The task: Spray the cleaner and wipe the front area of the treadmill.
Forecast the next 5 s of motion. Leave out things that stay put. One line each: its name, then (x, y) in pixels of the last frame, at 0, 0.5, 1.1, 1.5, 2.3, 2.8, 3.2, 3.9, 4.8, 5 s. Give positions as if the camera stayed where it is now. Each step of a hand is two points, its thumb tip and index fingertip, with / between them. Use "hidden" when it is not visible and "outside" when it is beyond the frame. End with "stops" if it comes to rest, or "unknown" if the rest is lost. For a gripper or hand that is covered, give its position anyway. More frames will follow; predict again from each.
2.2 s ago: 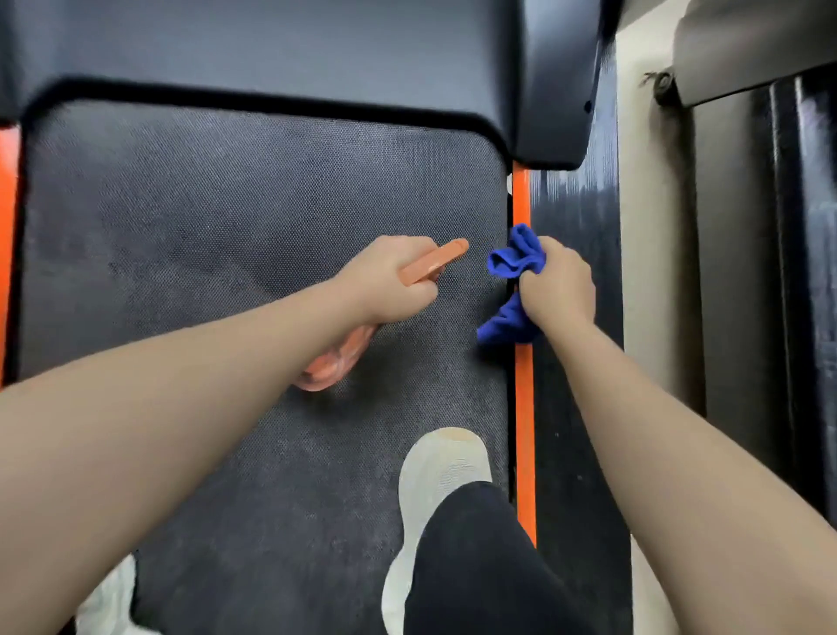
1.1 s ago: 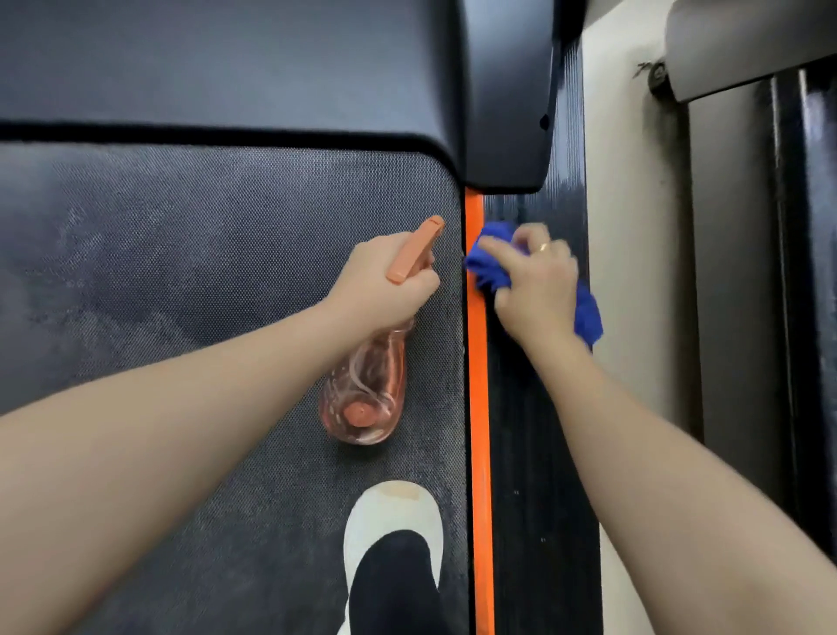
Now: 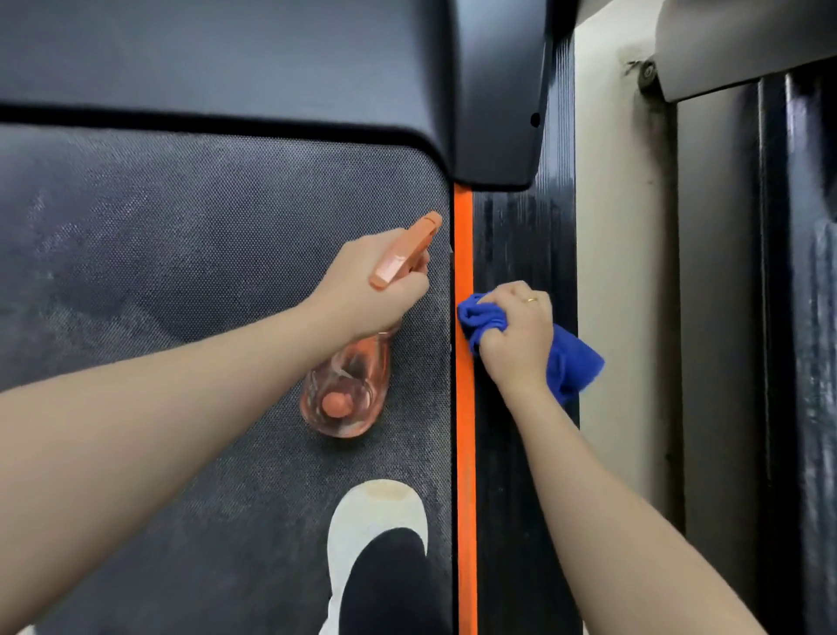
orange spray bottle: (362, 343) (326, 346) (204, 357) (150, 378) outside outside outside outside outside outside
blue cloth: (530, 343) (492, 342) (393, 300) (348, 328) (211, 353) (128, 376) (103, 333) (16, 304) (1, 293) outside
left hand: (417, 273)/(425, 270) (369, 284)/(391, 275) (238, 291)/(268, 264) (202, 321)/(230, 298) outside/(49, 352) outside outside outside outside outside
right hand: (497, 326)/(477, 313) (427, 330)/(411, 319) (394, 292)/(378, 262) (328, 312)/(318, 288) (176, 361)/(147, 332) (89, 386)/(66, 362) (63, 335)/(45, 306) outside outside outside

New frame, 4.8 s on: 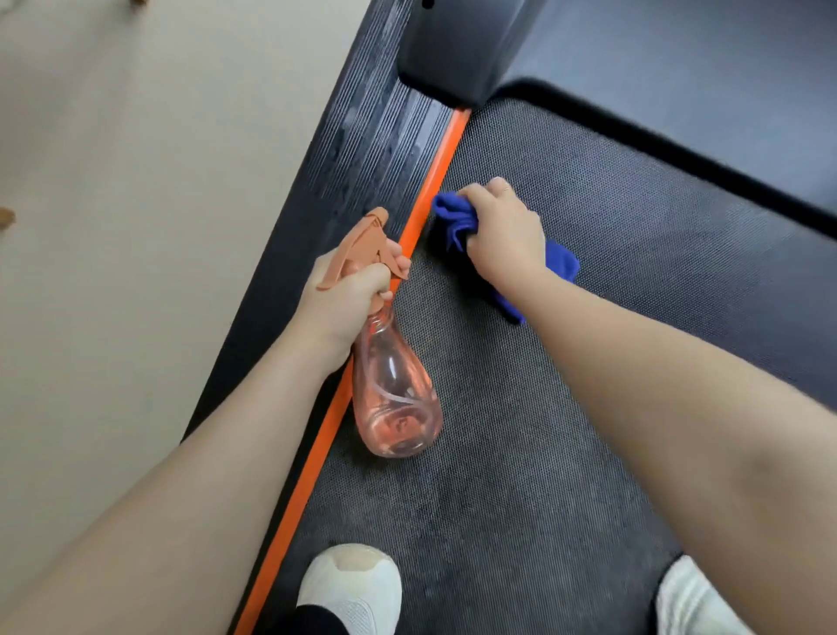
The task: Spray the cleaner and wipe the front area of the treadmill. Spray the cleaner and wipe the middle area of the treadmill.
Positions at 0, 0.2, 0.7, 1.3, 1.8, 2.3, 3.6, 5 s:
orange spray bottle: (383, 343) (376, 348) (378, 354) (414, 380) (425, 382) (412, 398) (360, 414) (336, 412)
blue cloth: (490, 251) (458, 290) (482, 324) (549, 311) (543, 359) (499, 376) (464, 352) (441, 316)
left hand: (384, 282)/(405, 255) (379, 290)/(400, 262) (384, 285)/(404, 267) (444, 316)/(469, 294) (468, 310)/(475, 287) (445, 328)/(465, 297) (394, 329)/(399, 316) (332, 339)/(339, 309)
right hand: (475, 225)/(465, 206) (440, 262)/(437, 251) (450, 344)/(429, 324) (529, 306)/(511, 273) (531, 341)/(505, 317) (493, 363)/(477, 324) (466, 317)/(444, 296) (436, 281)/(415, 265)

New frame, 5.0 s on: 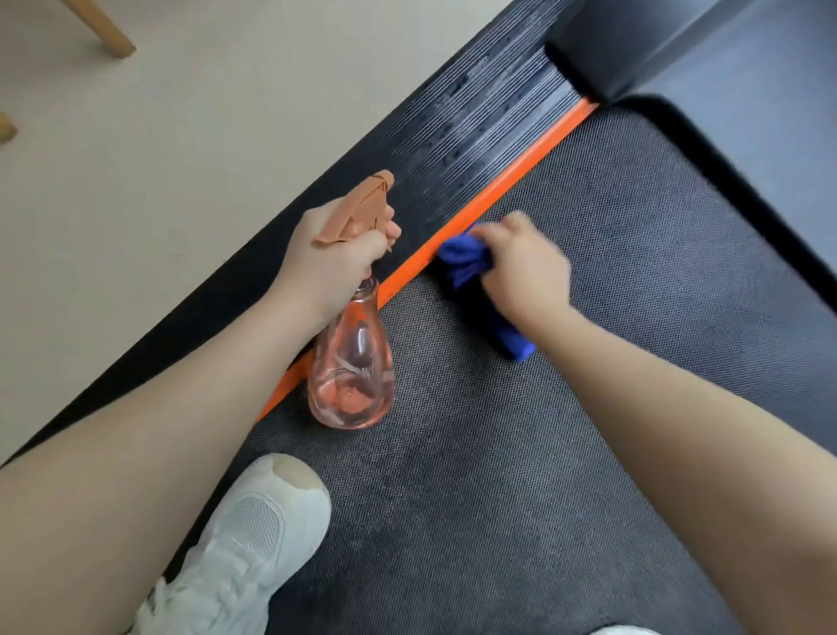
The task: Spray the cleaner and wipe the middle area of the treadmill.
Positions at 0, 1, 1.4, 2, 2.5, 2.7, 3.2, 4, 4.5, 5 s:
orange spray bottle: (354, 314) (367, 337) (366, 323) (386, 348) (392, 349) (394, 352) (416, 371) (457, 374) (436, 362) (427, 350)
blue cloth: (481, 288) (509, 289) (469, 356) (559, 318) (547, 325) (508, 382) (545, 405) (685, 424) (587, 406) (515, 360)
left hand: (382, 243)/(401, 220) (412, 270)/(436, 252) (397, 255)/(418, 230) (448, 297)/(475, 272) (446, 302)/(476, 281) (454, 304)/(482, 281) (494, 335)/(515, 322) (541, 350)/(558, 349) (522, 313)/(545, 310) (484, 300)/(514, 284)
right hand: (493, 251)/(478, 229) (516, 258)/(514, 235) (464, 337)/(441, 311) (568, 296)/(558, 264) (562, 305)/(549, 275) (484, 389)/(465, 369) (534, 412)/(505, 383) (675, 431)/(700, 388) (633, 392)/(688, 372) (499, 343)/(517, 306)

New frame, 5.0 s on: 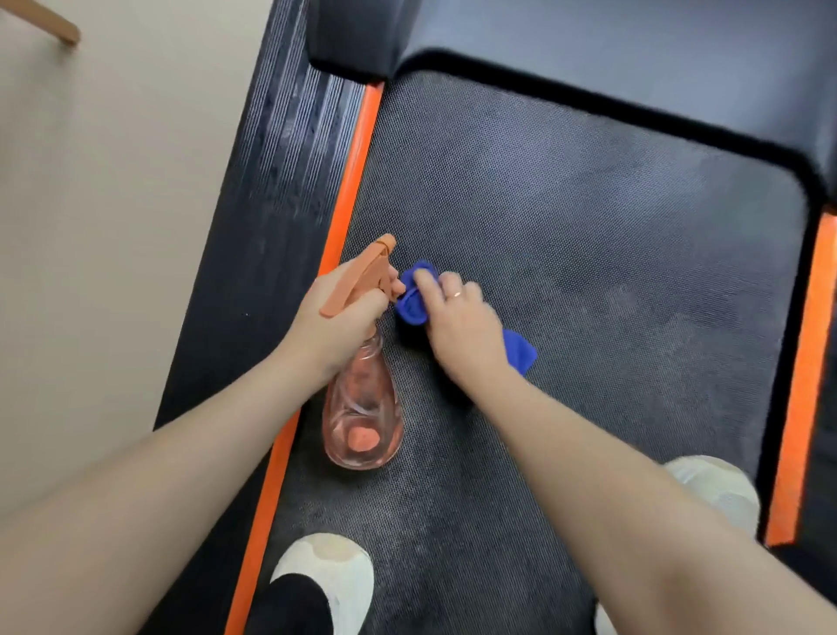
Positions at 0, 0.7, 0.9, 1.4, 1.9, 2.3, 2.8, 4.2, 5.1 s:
orange spray bottle: (365, 361) (371, 360) (380, 366) (420, 407) (552, 459) (581, 443) (555, 425) (483, 408) (543, 416)
blue cloth: (451, 321) (534, 292) (498, 319) (620, 375) (750, 423) (718, 386) (652, 343) (562, 319) (621, 377)
left hand: (382, 295)/(401, 267) (420, 290)/(431, 278) (446, 303)/(456, 286) (512, 362)/(501, 357) (647, 421)/(629, 427) (660, 369)/(632, 370) (583, 350)/(579, 351) (498, 329)/(501, 328) (607, 356)/(601, 343)
right hand: (431, 315)/(425, 277) (521, 281)/(524, 247) (489, 307)/(476, 270) (630, 344)/(613, 338) (777, 391)/(756, 381) (745, 344)/(742, 321) (665, 309)/(662, 274) (540, 297)/(525, 265) (614, 359)/(596, 320)

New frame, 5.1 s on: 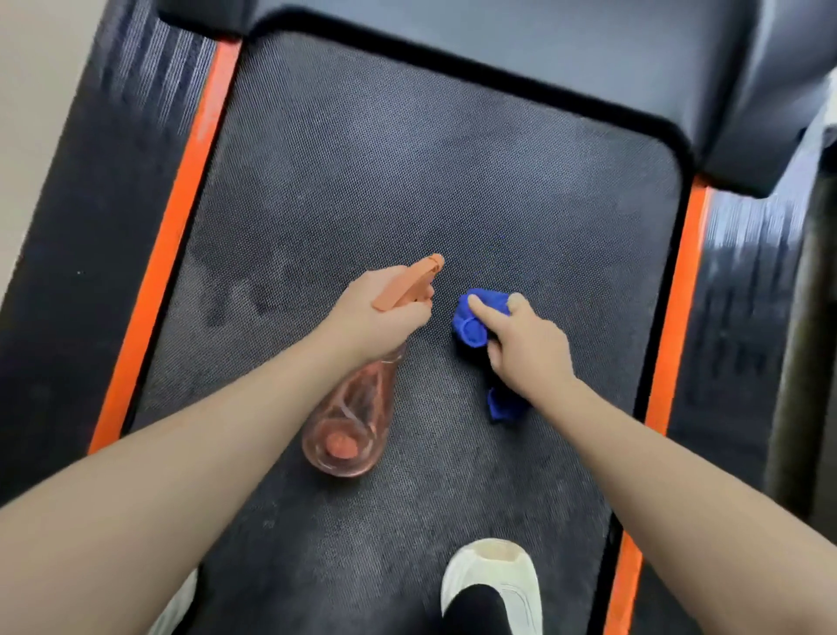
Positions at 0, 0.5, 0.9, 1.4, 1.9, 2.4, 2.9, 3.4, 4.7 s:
orange spray bottle: (366, 374) (414, 389) (414, 385) (423, 392) (436, 403) (461, 404) (480, 396) (481, 392) (360, 410)
blue cloth: (490, 347) (506, 376) (494, 337) (510, 370) (592, 353) (607, 346) (613, 379) (581, 354) (504, 373)
left hand: (429, 311)/(437, 302) (486, 332)/(490, 319) (456, 332)/(473, 308) (484, 342)/(494, 325) (505, 350)/(509, 341) (532, 350)/(534, 343) (559, 345)/(553, 336) (553, 347)/(550, 332) (408, 355)/(420, 333)
right hand: (483, 328)/(468, 289) (497, 355)/(476, 317) (457, 325)/(437, 294) (507, 378)/(485, 341) (605, 350)/(596, 321) (626, 344)/(616, 313) (629, 380)/(630, 356) (577, 363)/(572, 318) (438, 345)/(438, 303)

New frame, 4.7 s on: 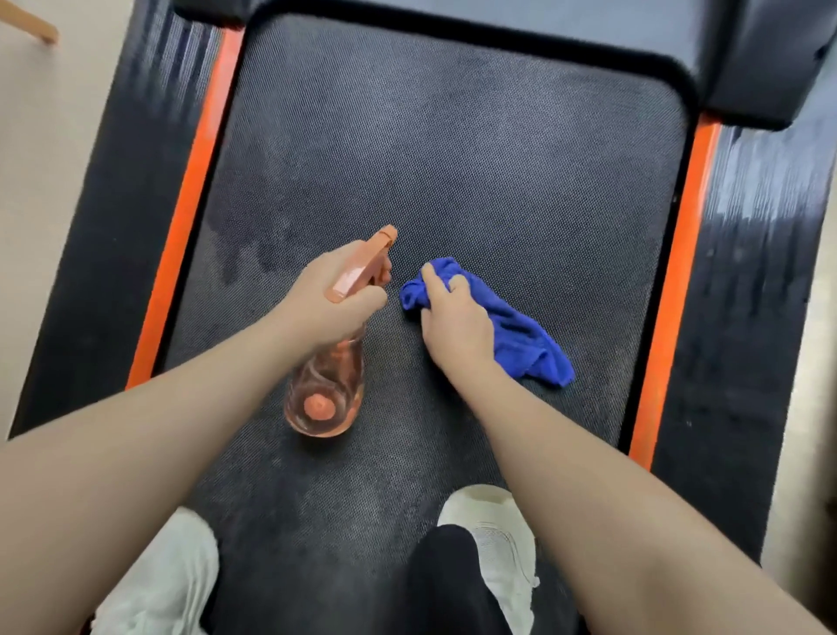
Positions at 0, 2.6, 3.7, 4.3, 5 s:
orange spray bottle: (336, 346) (192, 350) (203, 401) (183, 394) (128, 386)
blue cloth: (494, 327) (270, 276) (317, 213) (266, 272) (220, 283)
left hand: (378, 294)/(394, 277) (210, 266)/(222, 256) (229, 306)/(225, 327) (196, 301)/(195, 321) (137, 303)/(163, 311)
right hand: (427, 301)/(428, 261) (278, 298)/(266, 276) (318, 219)/(318, 201) (290, 280)/(273, 261) (217, 287)/(219, 268)

